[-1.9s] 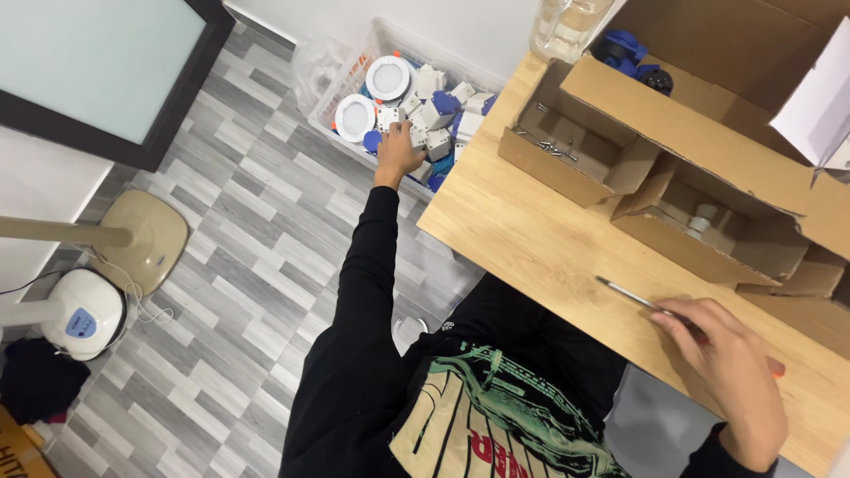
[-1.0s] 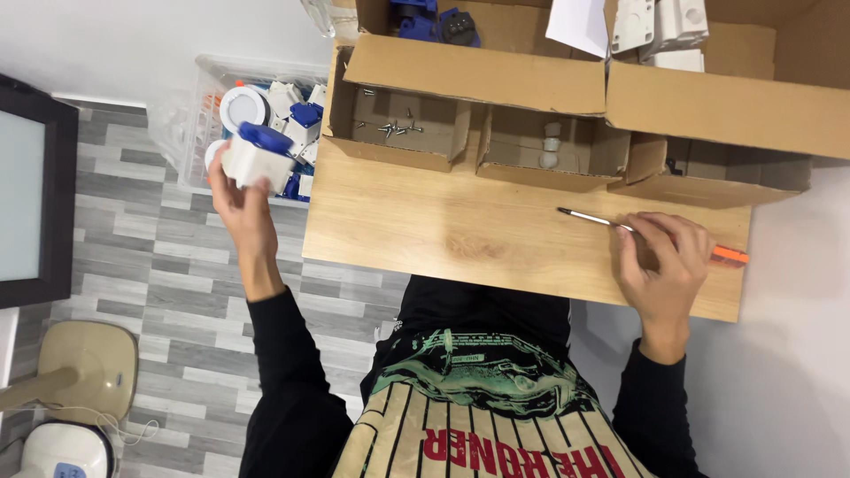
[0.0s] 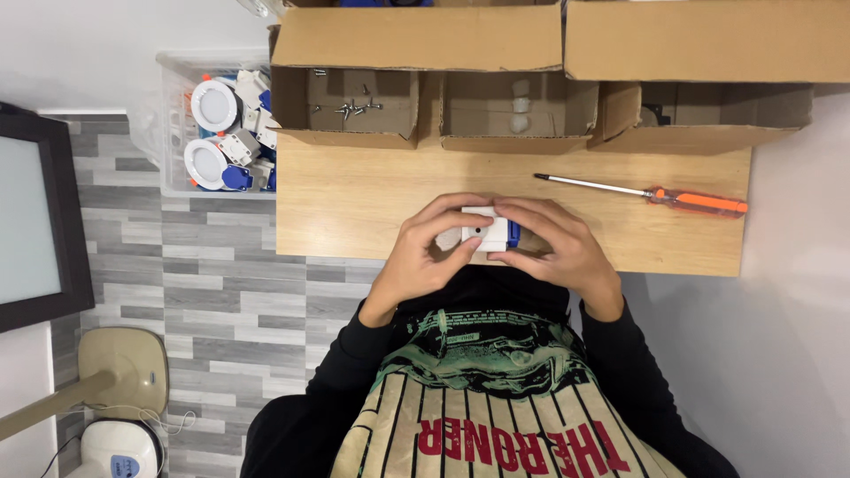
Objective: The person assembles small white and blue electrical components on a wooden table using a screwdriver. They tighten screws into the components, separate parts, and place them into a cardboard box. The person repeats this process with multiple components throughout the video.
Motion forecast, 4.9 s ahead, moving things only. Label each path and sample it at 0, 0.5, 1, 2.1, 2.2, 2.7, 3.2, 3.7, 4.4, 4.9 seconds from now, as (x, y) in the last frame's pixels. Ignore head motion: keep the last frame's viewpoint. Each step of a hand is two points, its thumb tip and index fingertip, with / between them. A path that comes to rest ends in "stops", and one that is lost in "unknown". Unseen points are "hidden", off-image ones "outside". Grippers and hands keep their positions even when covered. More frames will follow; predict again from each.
white and blue socket box: (489, 230) (490, 228) (488, 228) (498, 256) (500, 258) (503, 263) (508, 251) (505, 240) (502, 222) (507, 223)
small white round cap: (477, 230) (479, 228) (479, 227) (478, 199) (478, 197) (476, 196) (453, 159) (470, 134) (495, 99) (495, 99)
left hand: (482, 241)/(494, 221) (485, 242)/(491, 211) (484, 240)/(476, 217) (495, 253)/(505, 219) (482, 242)/(501, 221) (485, 243)/(508, 224) (483, 214)/(474, 202) (467, 152)/(492, 145) (467, 134)/(492, 122) (531, 263)/(528, 215)
right hand: (492, 250)/(497, 208) (492, 248)/(498, 206) (493, 247)/(498, 206) (496, 252)/(504, 213) (496, 254)/(504, 214) (496, 257)/(506, 217) (502, 257)/(508, 216) (500, 255)/(505, 210) (598, 240)/(593, 209) (702, 214)/(712, 217)

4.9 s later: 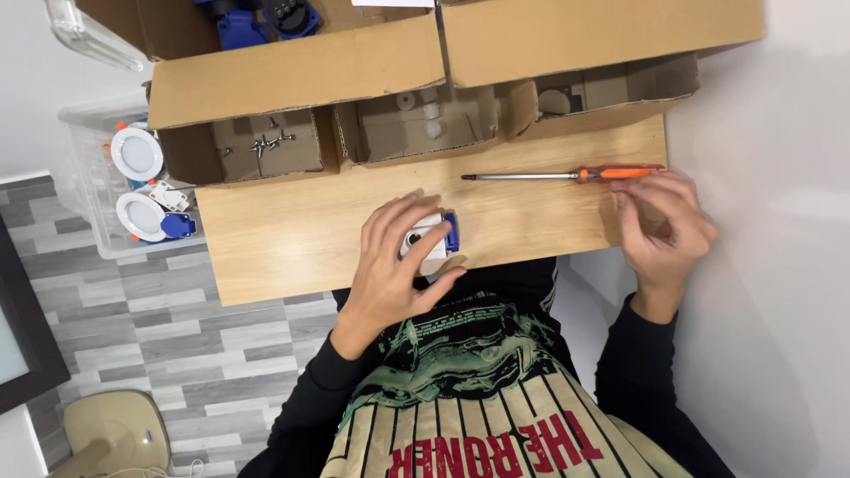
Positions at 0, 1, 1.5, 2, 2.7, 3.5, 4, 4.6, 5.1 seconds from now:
white and blue socket box: (432, 236) (395, 206) stops
orange-handled screwdriver: (568, 175) (571, 212) (550, 216) (550, 222) (546, 225) (547, 222) (547, 227) (543, 219) (553, 225)
left hand: (467, 268)/(450, 225) (420, 221)/(412, 195) (420, 221)/(407, 186) stops
right hand: (623, 186)/(632, 188) (624, 217)/(634, 201) (604, 213)/(610, 200) (595, 218)/(594, 205) (593, 213)/(587, 201) (591, 217)/(595, 204) (594, 203)/(588, 198) (586, 217)/(582, 192) (592, 237)/(606, 215)

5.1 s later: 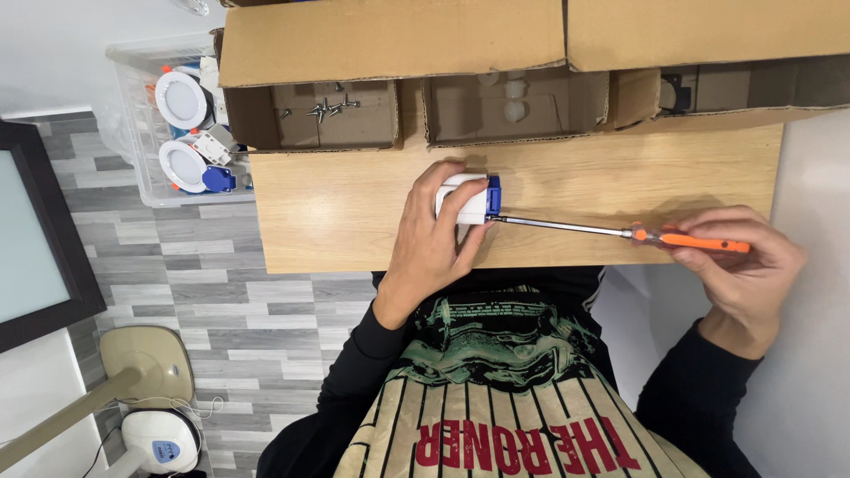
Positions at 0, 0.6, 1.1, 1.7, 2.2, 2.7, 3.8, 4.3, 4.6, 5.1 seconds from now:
orange-handled screwdriver: (624, 232) (620, 233) (617, 233) (621, 230) (621, 229) (621, 230) (638, 234) (635, 238) (629, 251) (645, 224)
small metal screw: (493, 218) (493, 218) (493, 217) (493, 216) (493, 216) (492, 216) (409, 170) hidden hidden hidden
left hand: (489, 217)/(481, 180) (489, 216)/(480, 179) (489, 216)/(480, 179) (489, 216)/(479, 179) (490, 216)/(478, 177) (489, 217)/(479, 178) (415, 165)/(411, 178) (463, 214)/(448, 188) (493, 222)/(474, 169) (484, 214)/(482, 197)
right hand: (670, 253)/(693, 232) (673, 238)/(684, 222) (698, 222)/(674, 213) (672, 245)/(678, 221) (657, 247)/(681, 227) (665, 249)/(680, 234) (687, 262)/(717, 257) (689, 262)/(716, 253) (706, 263)/(715, 241) (732, 248)/(738, 226)

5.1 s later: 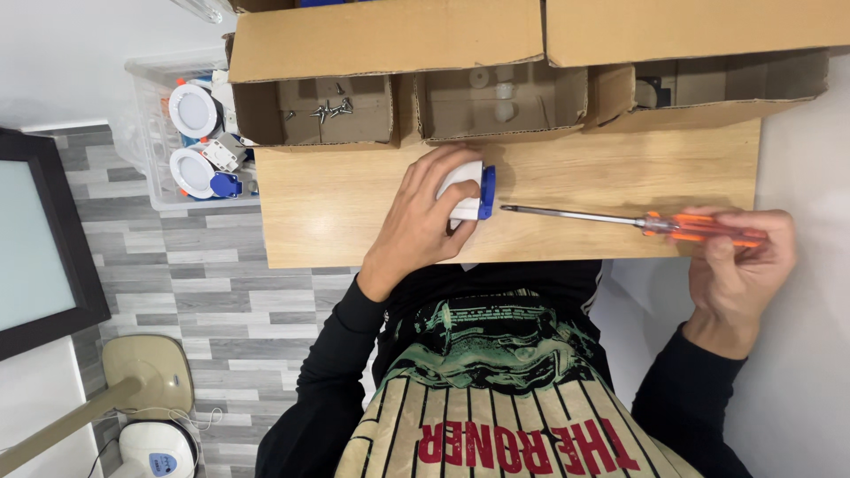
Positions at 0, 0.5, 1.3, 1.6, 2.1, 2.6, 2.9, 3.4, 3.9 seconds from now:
orange-handled screwdriver: (636, 222) (618, 219) (608, 221) (607, 222) (609, 222) (609, 231) (610, 231) (608, 233) (612, 223)
left hand: (478, 211)/(476, 193) (496, 219)/(484, 185) (497, 221)/(488, 187) (497, 220)/(488, 187) (497, 220)/(488, 187) (497, 221)/(487, 186) (484, 216)/(488, 186) (486, 213)/(495, 179) (484, 212)/(495, 178)
right hand: (719, 242)/(725, 222) (693, 230)/(697, 216) (661, 238)/(674, 221) (673, 236)/(663, 216) (660, 236)/(676, 223) (673, 221)/(661, 226) (662, 241)/(673, 228) (665, 225)/(651, 219) (646, 250)/(668, 213)

